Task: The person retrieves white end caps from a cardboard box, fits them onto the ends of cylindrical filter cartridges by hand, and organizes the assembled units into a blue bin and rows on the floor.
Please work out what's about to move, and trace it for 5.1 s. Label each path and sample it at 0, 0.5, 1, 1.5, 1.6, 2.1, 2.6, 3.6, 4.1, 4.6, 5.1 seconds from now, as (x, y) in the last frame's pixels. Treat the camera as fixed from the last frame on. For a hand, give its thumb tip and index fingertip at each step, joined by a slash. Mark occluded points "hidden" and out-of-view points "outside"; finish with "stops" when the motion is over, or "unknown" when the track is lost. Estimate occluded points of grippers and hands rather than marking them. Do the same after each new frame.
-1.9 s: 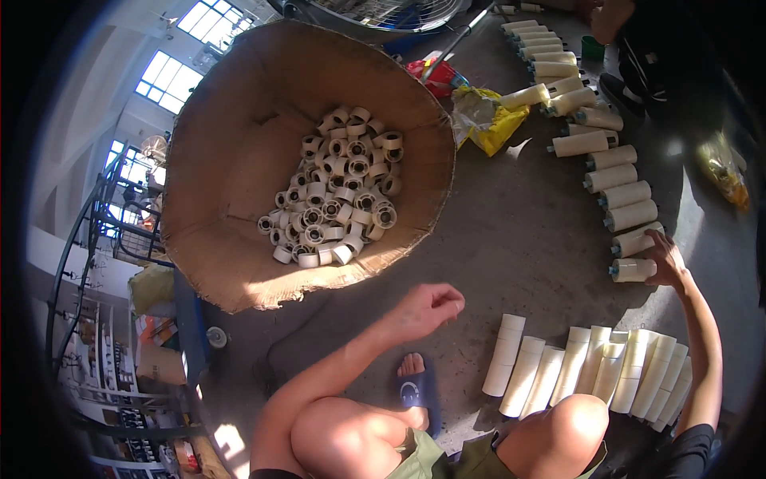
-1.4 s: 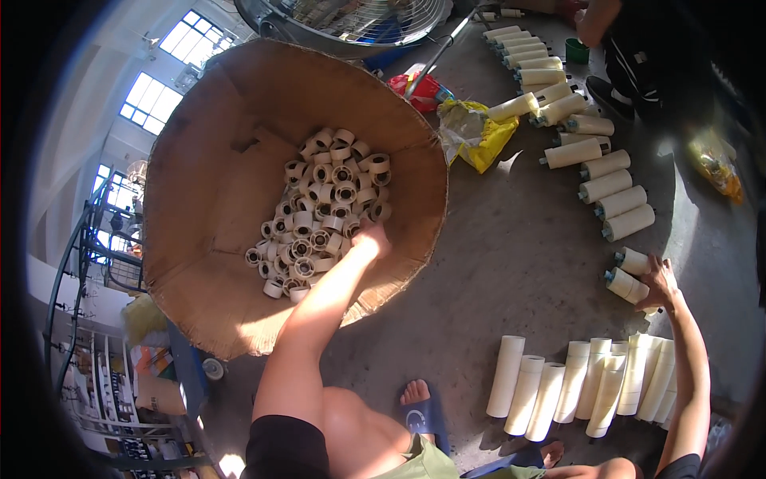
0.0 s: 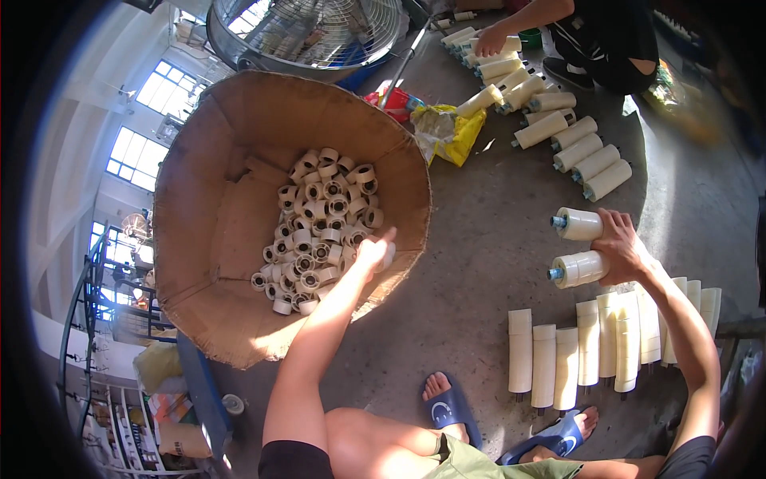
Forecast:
pair of cream cylindrical cartridges: (579, 247) (568, 260) (580, 267) (578, 254) (571, 249) (559, 253) (562, 265) (544, 303) (558, 325) (587, 318) (706, 214)
white end cap: hidden (366, 250) (381, 235) (409, 208) (458, 233) (481, 259) (493, 270) (467, 307) (518, 252) (567, 249) (707, 174)
white end cap: hidden (350, 259) (367, 252) (396, 240) (436, 264) (459, 292) (476, 276) (512, 238) (527, 259) (539, 277) (713, 203)
left hand: (383, 233)/(375, 243) (365, 233)/(368, 232) (369, 258)/(371, 249) (426, 222)/(419, 199) (468, 251)/(465, 216) (490, 282)/(486, 250) (502, 296)/(509, 245) (523, 194)/(540, 213) (537, 217)/(554, 261) (520, 206)/(534, 227) (357, 200)/(350, 198)
right hand: (601, 279)/(593, 253) (602, 289)/(593, 263) (604, 297)/(595, 270) (591, 293)/(587, 261) (585, 293)/(582, 260) (566, 301)/(569, 267) (569, 302)/(573, 273) (550, 341)/(549, 299) (547, 381)/(540, 367) (581, 363)/(566, 350) (684, 208)/(683, 214)

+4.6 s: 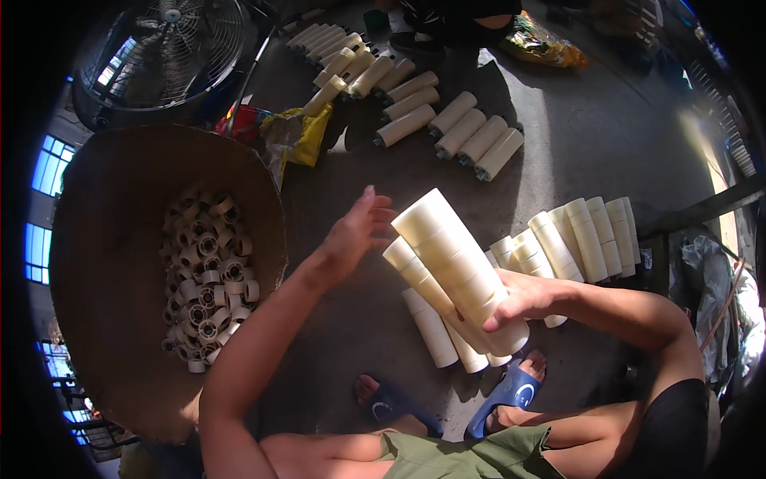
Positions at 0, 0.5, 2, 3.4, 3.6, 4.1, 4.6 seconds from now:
pair of cream cylindrical cartridges: (455, 275) (571, 136) (565, 144) stops
pair of cream cylindrical cartridges: (492, 146) (492, 146) (476, 152) (486, 170) (475, 172) (480, 170) (466, 178)
white end cap: (419, 216) (569, 99) hidden hidden hidden hidden hidden
white end cap: (400, 254) (583, 123) hidden hidden hidden hidden hidden
white end cap: hidden hidden hidden hidden hidden (233, 233) (249, 204)
left hand: (361, 192)/(386, 207) (220, 241)/(214, 241) (242, 299)/(222, 268) (242, 271)/(239, 249) (237, 268)/(234, 249) (242, 243)/(241, 236) (219, 237)/(243, 210)
right hand: (480, 320)/(462, 312) (551, 137)/(552, 143) (517, 173)/(487, 157) (520, 208)/(510, 183) (517, 207)/(507, 182) (516, 207)/(506, 184) (483, 233)/(466, 201)

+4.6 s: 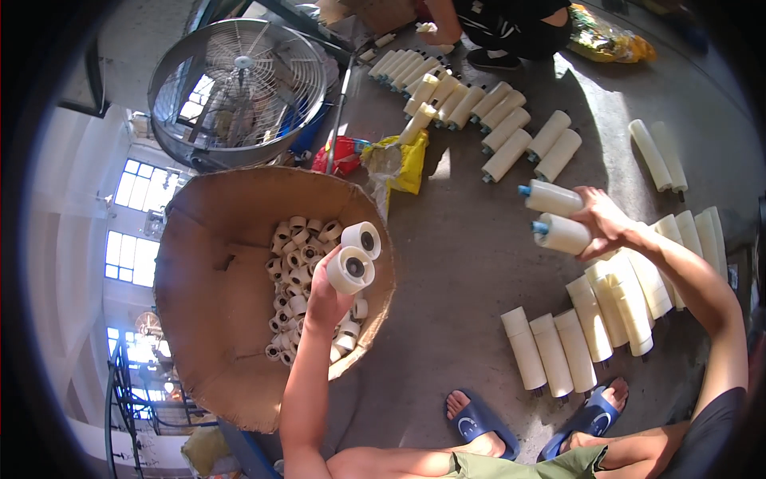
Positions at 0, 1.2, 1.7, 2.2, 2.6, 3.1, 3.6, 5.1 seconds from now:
pair of cream cylindrical cartridges: (559, 217) (500, 308) (546, 263) (587, 240) (553, 267) (492, 311) (503, 315) (632, 168)
white end cap: (351, 269) (427, 247) (457, 210) (504, 200) (469, 235) (442, 280) (463, 283) hidden
white end cap: (361, 241) (468, 337) (468, 337) (407, 370) (372, 387) (412, 328) (447, 319) hidden
left hand: (335, 269)/(355, 242) (397, 260)/(423, 226) (428, 346)/(429, 334) (362, 411)/(352, 414) (387, 397)/(381, 373) (390, 308)/(411, 303) (437, 298)/(445, 294) (314, 301)/(306, 302)
right hand: (581, 260)/(565, 228) (519, 361)/(503, 324) (552, 329)/(530, 288) (595, 289)/(585, 256) (538, 336)/(532, 294) (510, 359)/(509, 319) (522, 357)/(522, 318) (593, 171)/(584, 141)

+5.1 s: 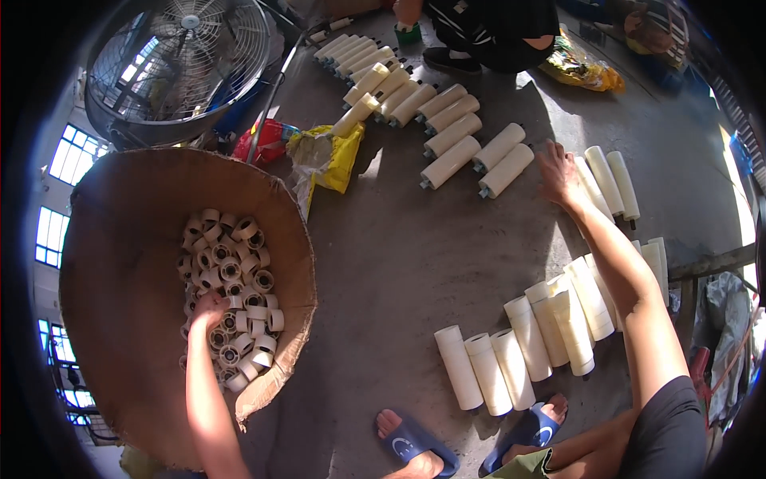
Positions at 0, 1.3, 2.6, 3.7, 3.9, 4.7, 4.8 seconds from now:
pair of cream cylindrical cartridges: (503, 159) (481, 234) (459, 253) (444, 287) (457, 289) (442, 300) (439, 304)
white end cap: hidden hidden (305, 282) (316, 312) (324, 298) (323, 279) (333, 289)
white end cap: hidden hidden (284, 346) (303, 385) (309, 368) (328, 356) (338, 371)
left hand: (232, 301)/(224, 301) (248, 317)/(237, 305) (297, 300)/(309, 246) (293, 313)/(305, 292) (296, 286)/(314, 273) (293, 280)/(335, 265) (305, 293)/(345, 270)
right hand: (549, 187)/(545, 155) (507, 251)/(485, 232) (473, 300)/(466, 257) (447, 342)/(427, 274) (456, 341)/(438, 272) (450, 355)/(442, 290) (449, 356)/(441, 293)

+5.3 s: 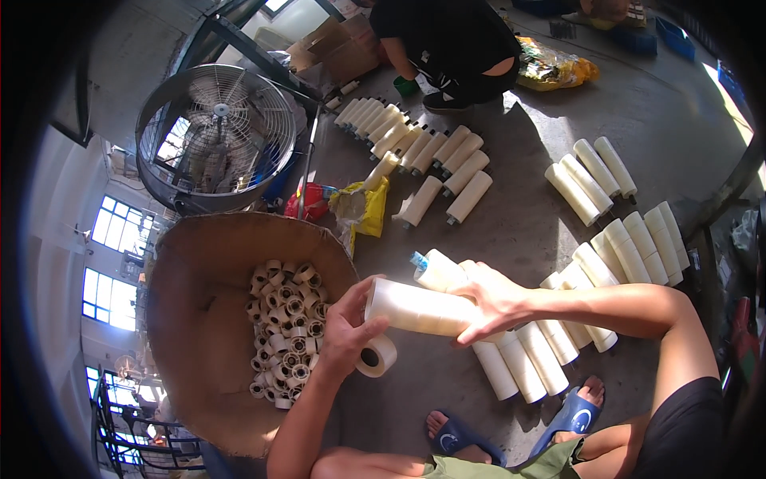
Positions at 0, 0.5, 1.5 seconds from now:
pair of cream cylindrical cartridges: (433, 296) (434, 320) (426, 343)
white end cap: (381, 301) (388, 333) (368, 352)
white end cap: (375, 356) (363, 303) (394, 308)
left hand: (389, 319)/(383, 280) (363, 315)/(367, 298) (390, 330)/(386, 284)
right hand: (459, 341)/(448, 296) (474, 361)/(445, 318) (469, 391)/(452, 362)

